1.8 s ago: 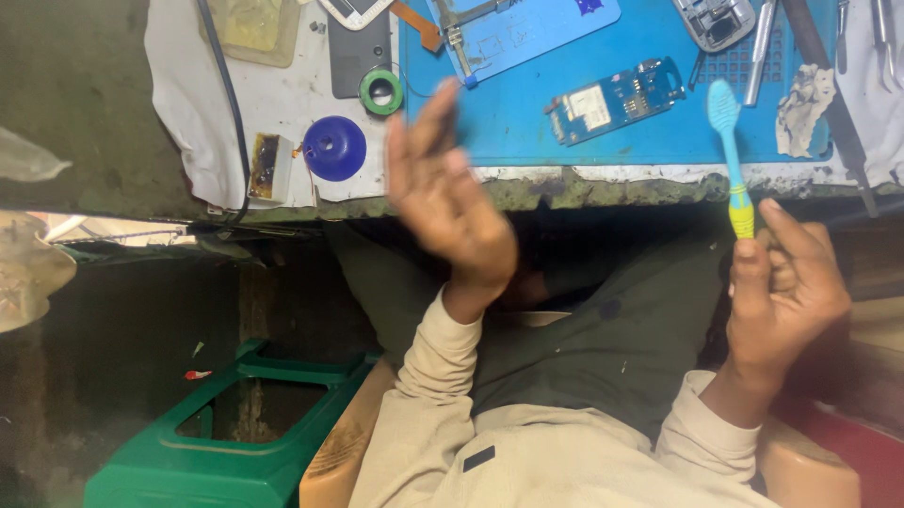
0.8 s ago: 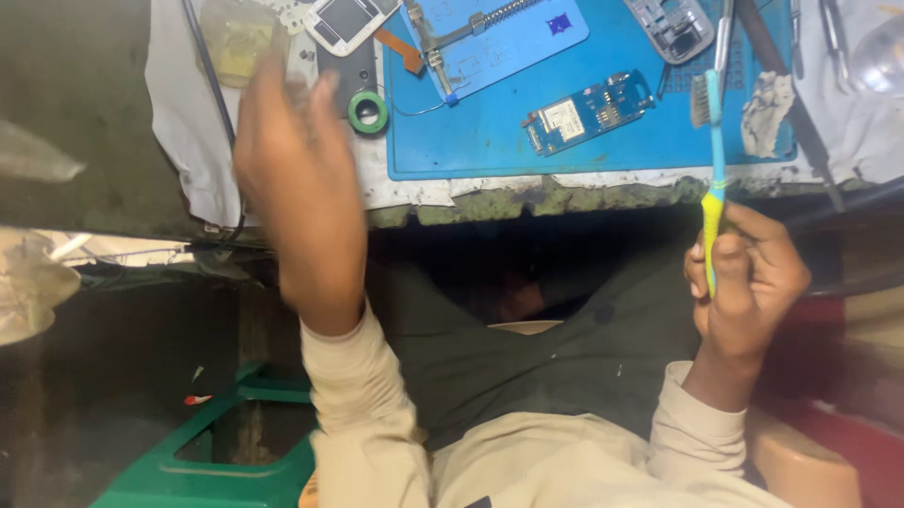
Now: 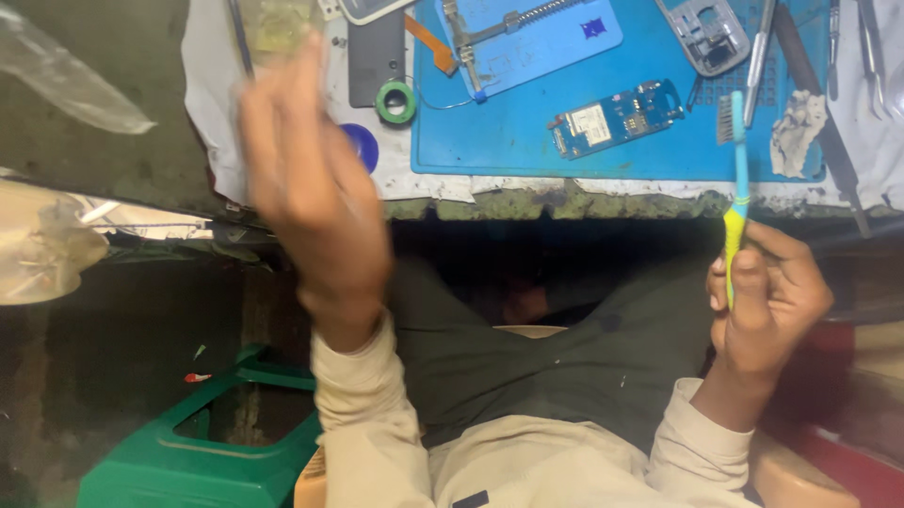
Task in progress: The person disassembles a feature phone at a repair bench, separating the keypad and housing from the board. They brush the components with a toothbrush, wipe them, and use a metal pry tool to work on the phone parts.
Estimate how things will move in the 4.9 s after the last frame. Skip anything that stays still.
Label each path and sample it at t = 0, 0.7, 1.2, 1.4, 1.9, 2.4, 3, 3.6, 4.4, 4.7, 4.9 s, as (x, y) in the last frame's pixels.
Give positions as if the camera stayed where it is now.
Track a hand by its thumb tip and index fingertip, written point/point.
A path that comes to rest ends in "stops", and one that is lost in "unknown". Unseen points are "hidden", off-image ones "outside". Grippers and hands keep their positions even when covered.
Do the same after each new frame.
blue and yellow toothbrush: (740, 195) (654, 157) (640, 170) (667, 160) (654, 135) (716, 142) (612, 174) (614, 192) (615, 203) (614, 206) (601, 185)
left hand: (338, 127)/(337, 68) (577, 146)/(551, 102) (575, 144)/(550, 106) (577, 143)/(551, 104) (574, 142)/(548, 105) (560, 134)/(543, 93) (563, 135)/(538, 87) (554, 142)/(534, 119) (555, 140)/(541, 126) (544, 154)/(544, 131) (545, 157)/(548, 135)
right hand: (745, 255)/(741, 238) (668, 199)/(674, 165) (659, 221)/(662, 180) (678, 208)/(684, 168) (663, 197)/(667, 154) (747, 175)/(720, 133) (636, 229)/(631, 185) (622, 238)/(624, 187) (630, 250)/(632, 201) (627, 252)/(629, 206) (616, 244)/(617, 202)

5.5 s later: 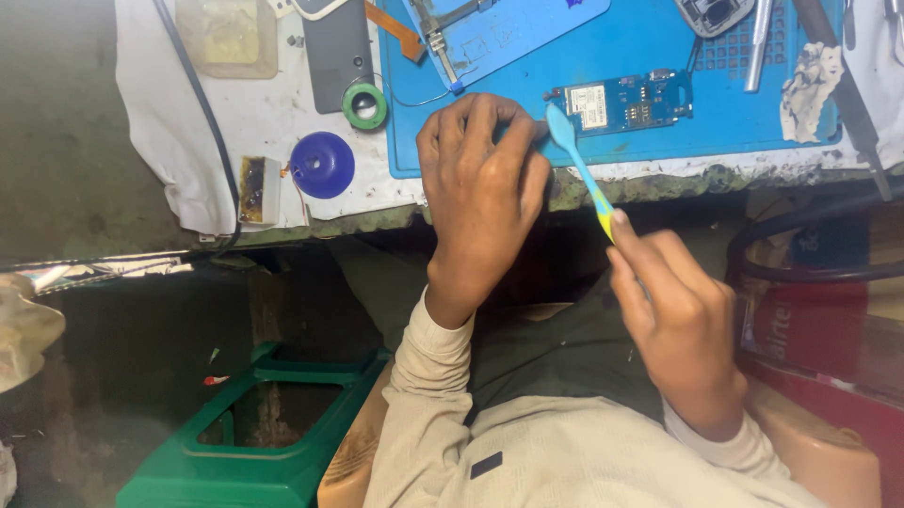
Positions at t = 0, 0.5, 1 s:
blue and yellow toothbrush: (600, 205) (652, 212) (642, 186)
left hand: (535, 151)/(533, 132) (535, 156)/(555, 124) (541, 155)/(561, 132)
right hand: (614, 255)/(614, 211) (664, 256)/(664, 213) (661, 234)/(663, 194)

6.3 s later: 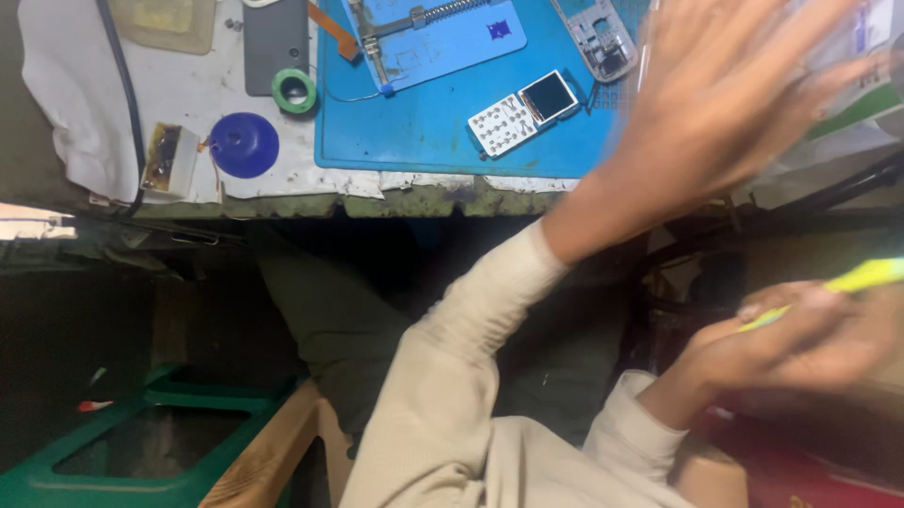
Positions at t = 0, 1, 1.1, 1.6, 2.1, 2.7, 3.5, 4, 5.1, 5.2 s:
blue and yellow toothbrush: (855, 279) (560, 172) (584, 162) (585, 149) (537, 175) (515, 176) (498, 156) (524, 188) (511, 191) (517, 198)
right hand: (809, 289)/(812, 274) (582, 214)/(589, 181) (588, 216)/(595, 184) (594, 205)/(599, 172) (563, 217)/(569, 181) (550, 220)/(550, 182) (531, 207)/(536, 175) (549, 234)/(551, 197) (542, 234)/(545, 203) (545, 240)/(547, 206)

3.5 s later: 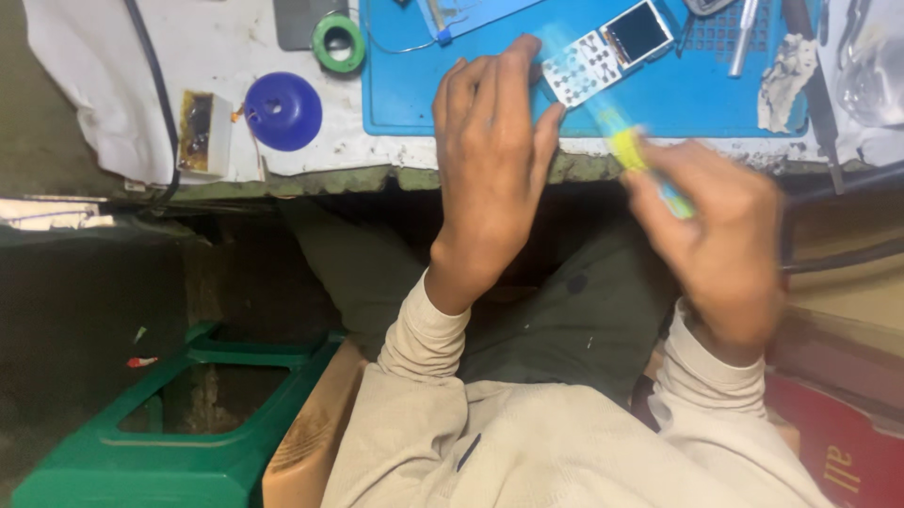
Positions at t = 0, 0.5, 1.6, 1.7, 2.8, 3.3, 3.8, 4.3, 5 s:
blue and yellow toothbrush: (616, 130) (636, 163) (615, 165) (621, 172) (642, 13) (642, 13) (702, 8) (724, 13) (724, 13)
phone circuit board with screen: (606, 54) (610, 50) (608, 52) (607, 51) (605, 48) (583, 42) (569, 40) (563, 38) (558, 46)
crumpled white wiping cloth: (785, 83) (785, 83) (785, 83) (785, 83) (759, 81) (691, 6) (682, 27) (609, 15) outside
left hand: (554, 106)/(533, 39) (559, 106)/(538, 42) (560, 110)/(549, 58) (561, 113)/(549, 60) (593, 103)/(549, 29) (561, 92)/(538, 42) (533, 96)/(516, 48) (554, 80)/(521, 24) (551, 77)/(521, 18)
right hand: (640, 183)/(649, 147) (650, 210)/(657, 170) (639, 209)/(647, 176) (641, 215)/(649, 178) (766, 116)/(764, 91) (714, 52)/(698, 37) (700, 59)/(693, 49) (635, 30)/(605, 21) (608, 85)/(574, 34)

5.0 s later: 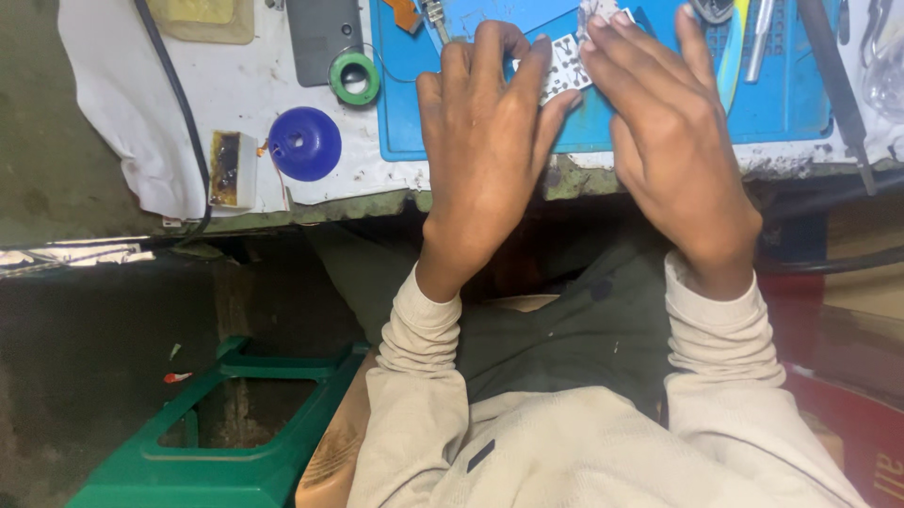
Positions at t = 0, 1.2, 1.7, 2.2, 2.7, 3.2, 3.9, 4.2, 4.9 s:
phone circuit board with screen: (576, 59) (592, 81) (588, 89) (588, 89) (586, 86) (592, 76) stops
crumpled white wiping cloth: (600, 14) (663, 129) stops
silver metal pry knife: (760, 37) (760, 37) (760, 37) (760, 37) (760, 37) (760, 37) (760, 37) (809, 45) (788, 149)
left hand: (573, 94)/(539, 38) (561, 132)/(545, 53) (568, 141)/(557, 60) (567, 140)/(551, 61) (569, 140)/(551, 67) (610, 104)/(585, 57) (606, 104)/(592, 44) (603, 104)/(588, 46) (601, 101)/(594, 55)
right hand: (631, 98)/(594, 51) (619, 97)/(714, 39) (613, 111)/(708, 42) (617, 125)/(683, 74) (624, 84)/(677, 46) (694, 88)/(709, 45) (750, 100)/(772, 70) (771, 100)/(788, 60) (844, 169)/(810, 172)

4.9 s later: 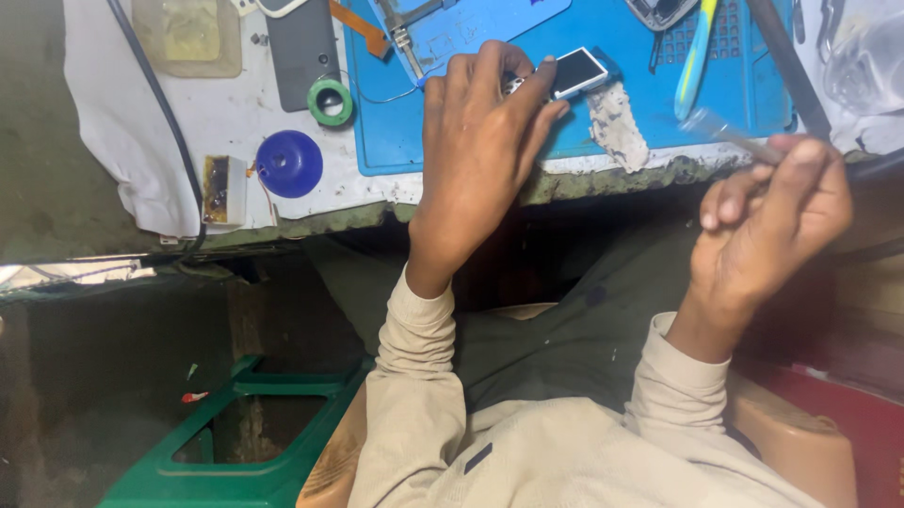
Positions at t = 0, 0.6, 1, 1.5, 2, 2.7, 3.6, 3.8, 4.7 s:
phone circuit board with screen: (551, 82) (552, 85) (552, 84) (553, 84) (560, 78) (558, 95) (562, 93) (583, 109) (649, 165)
silver metal pry knife: (742, 141) (773, 148) (766, 137) (762, 124) (795, 106) (801, 77) hidden hidden (709, 59)
left hand: (559, 106)/(548, 63) (561, 112)/(554, 63) (560, 109)/(552, 64) (559, 108)/(550, 66) (543, 87)/(536, 79) (531, 89)/(534, 74) (517, 113)/(503, 97) (551, 133)/(531, 127) (608, 175)/(604, 171)
right hand: (809, 160)/(778, 165) (852, 192)/(857, 157) (842, 168)/(838, 146) (840, 148)/(832, 132) (903, 159)/(832, 159) (827, 145)/(819, 133) (626, 100)/(634, 61) (632, 95)/(648, 69) (674, 149)/(709, 132)

